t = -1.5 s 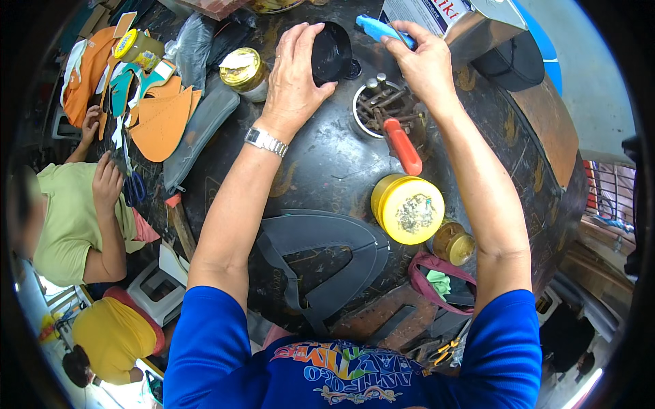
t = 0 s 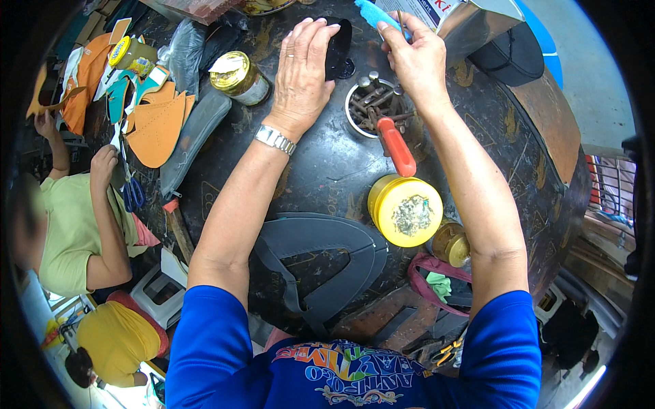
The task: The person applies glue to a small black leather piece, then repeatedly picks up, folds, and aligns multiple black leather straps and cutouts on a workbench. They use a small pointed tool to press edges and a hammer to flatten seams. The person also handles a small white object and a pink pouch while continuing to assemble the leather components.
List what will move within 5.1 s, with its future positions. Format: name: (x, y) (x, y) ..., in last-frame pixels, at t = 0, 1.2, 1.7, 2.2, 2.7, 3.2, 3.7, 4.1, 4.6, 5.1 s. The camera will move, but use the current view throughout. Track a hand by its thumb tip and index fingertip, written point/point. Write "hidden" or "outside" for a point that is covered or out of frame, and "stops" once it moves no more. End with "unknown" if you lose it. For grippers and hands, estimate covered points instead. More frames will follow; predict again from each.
left hand: (329, 77)/(337, 27) (329, 77)/(346, 30) (333, 78)/(351, 32) unknown

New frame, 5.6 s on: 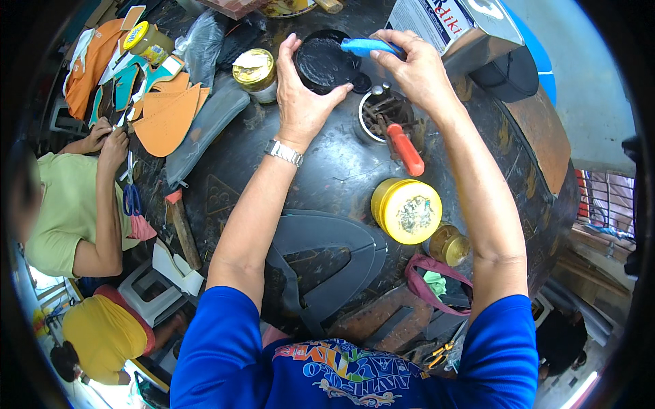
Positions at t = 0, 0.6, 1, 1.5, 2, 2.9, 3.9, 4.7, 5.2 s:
black round glue bowl: (325, 62) (312, 107) (173, 197) (127, 245) (147, 317) (266, 321) outside outside outside
blue-handled glue brush: (366, 47) (354, 83) (190, 166) (126, 218) (144, 297) (307, 314) outside outside outside
thin pointed awl: hidden hidden hidden (303, 286) (305, 319) (347, 341) hidden hidden hidden
left hand: (349, 86)/(294, 35) (343, 145)/(263, 76) (209, 229)/(127, 190) (157, 263)/(97, 241) (183, 327)/(114, 311) (289, 336)/(202, 302) outside outside outside
right hand: (373, 53)/(374, 35) (380, 25)/outside (437, 157)/(426, 128) (297, 295)/(297, 277) (305, 328)/(308, 321) (339, 349)/(348, 344) (402, 308)/(407, 305) (403, 285)/(408, 280) (401, 283)/(406, 278)

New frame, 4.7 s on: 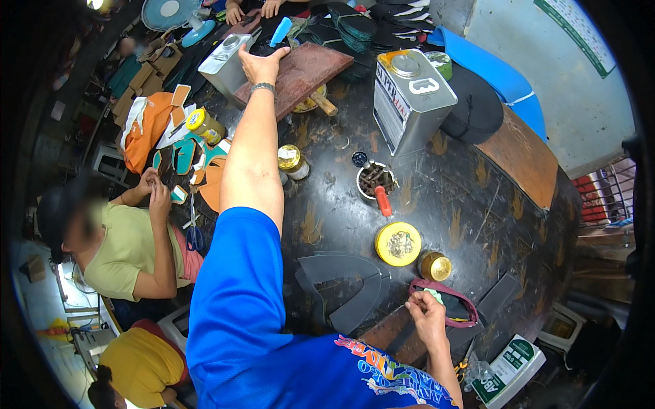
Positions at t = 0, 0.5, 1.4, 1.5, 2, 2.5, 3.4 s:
black round glue bowl: (266, 46) (270, 43) (278, 37) (279, 36) hidden hidden hidden
blue-handled glue brush: (280, 32) (285, 29) (295, 26) (291, 21) hidden hidden hidden
left hand: (288, 49)/(242, 45) (291, 44)/(247, 39) (301, 46)/(253, 38) (301, 46)/(253, 36) (262, 167)/(267, 145) (350, 320)/(354, 305) (354, 326)/(359, 321)
right hand: (408, 303)/(411, 299) (406, 302)/(409, 298) (406, 299)/(410, 296) (407, 298)/(411, 296) (437, 321)/(437, 316) (419, 338)/(422, 332) (414, 338)/(415, 333)

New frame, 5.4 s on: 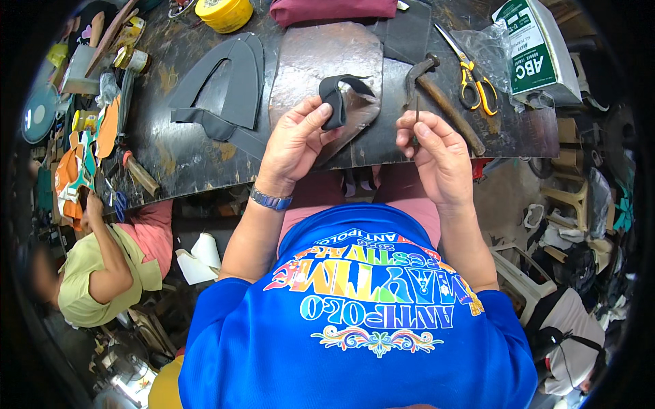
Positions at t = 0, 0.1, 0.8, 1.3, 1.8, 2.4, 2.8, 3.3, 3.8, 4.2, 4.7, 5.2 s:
thin pointed awl: (418, 110) (413, 116) (369, 129) (376, 139) hidden hidden hidden hidden hidden hidden hidden (274, 108)
black leather strap: (338, 94) (333, 101) (334, 123) (334, 123) (343, 119) (338, 131) (338, 132) (336, 138) (318, 111) (300, 98) (276, 67) (276, 67)
black leather strap: (216, 125) (216, 125) (216, 125) (216, 125) (216, 125) (216, 125) (216, 125) (216, 125) (216, 125) (216, 125) (216, 125) (246, 138)
left hand: (323, 106)/(333, 97) (318, 110)/(333, 108) (318, 125)/(332, 118) (328, 131)/(329, 123) (308, 123)/(325, 114) (322, 130)/(327, 111) (308, 127)/(318, 126) (266, 114)/(273, 111) (216, 117)/(223, 116) (198, 98)/(206, 94) (218, 137)/(206, 141) (257, 159)/(245, 153)
right hand: (418, 128)/(404, 118) (415, 131)/(407, 117) (385, 118)/(371, 117) (388, 113)/(371, 112) (354, 149)/(345, 99) (340, 158)/(331, 119) (333, 151)/(335, 126) (379, 95)/(381, 95) (415, 94)/(414, 92) (397, 77)/(396, 75) (292, 112)/(289, 103) (253, 135)/(253, 124)

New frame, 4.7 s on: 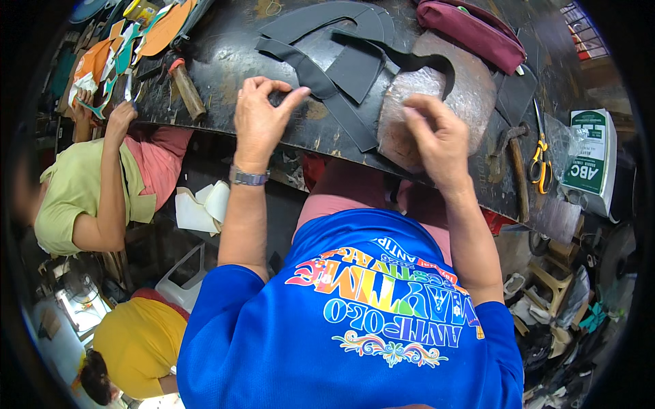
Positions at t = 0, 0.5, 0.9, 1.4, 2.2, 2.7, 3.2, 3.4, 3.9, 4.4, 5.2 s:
thin pointed awl: hidden (405, 100) hidden hidden (458, 243) (455, 243) (453, 243) (452, 243) hidden hidden (452, 185)
black leather strap: (314, 79) (353, 110) (383, 185) (403, 189) (399, 199) (396, 205) (395, 186) (393, 185) (395, 179) (402, 152) (412, 150)
left hand: (304, 91)/(284, 88) (350, 136)/(344, 124) (388, 160)/(398, 172) (411, 186)/(421, 175) (408, 205)/(423, 190) (409, 220)/(423, 197) (413, 214)/(421, 198) (413, 212)/(420, 196) (410, 193)/(419, 184) (408, 162)/(412, 159) (415, 163)/(420, 156)
right hand: (409, 110)/(409, 101) (372, 113)/(371, 101) (408, 191)/(408, 182) (429, 204)/(439, 198) (426, 214)/(439, 212) (426, 211)/(437, 210) (423, 213)/(432, 212) (420, 213)/(432, 212) (419, 209)/(441, 195) (409, 203)/(410, 196) (465, 177)/(449, 177)

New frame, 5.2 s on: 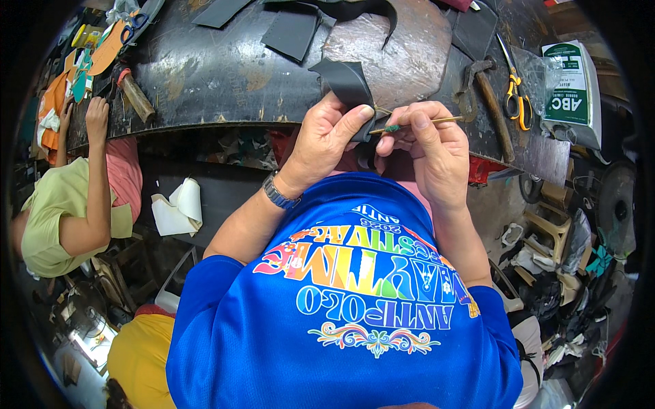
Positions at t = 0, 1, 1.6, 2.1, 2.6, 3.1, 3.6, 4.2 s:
thin pointed awl: (411, 125) (412, 121) (416, 116) (418, 118) (442, 107) hidden hidden hidden
black leather strap: (352, 92) (367, 96) (365, 93) (365, 91) (372, 98) (375, 101) (355, 77) (359, 84)
left hand: (366, 110)/(372, 103) (376, 118)/(387, 108) (374, 112)/(381, 103) (373, 111)/(381, 102) (379, 119)/(378, 105) (366, 112)/(375, 110) (347, 86)/(354, 89) (352, 85)/(356, 83)
right hand: (425, 113)/(407, 117) (424, 101)/(404, 117) (430, 96)/(410, 111) (432, 99)/(411, 112) (438, 94)/(419, 107) (386, 110)/(390, 88) (370, 98)/(377, 70) (374, 90)/(374, 73)

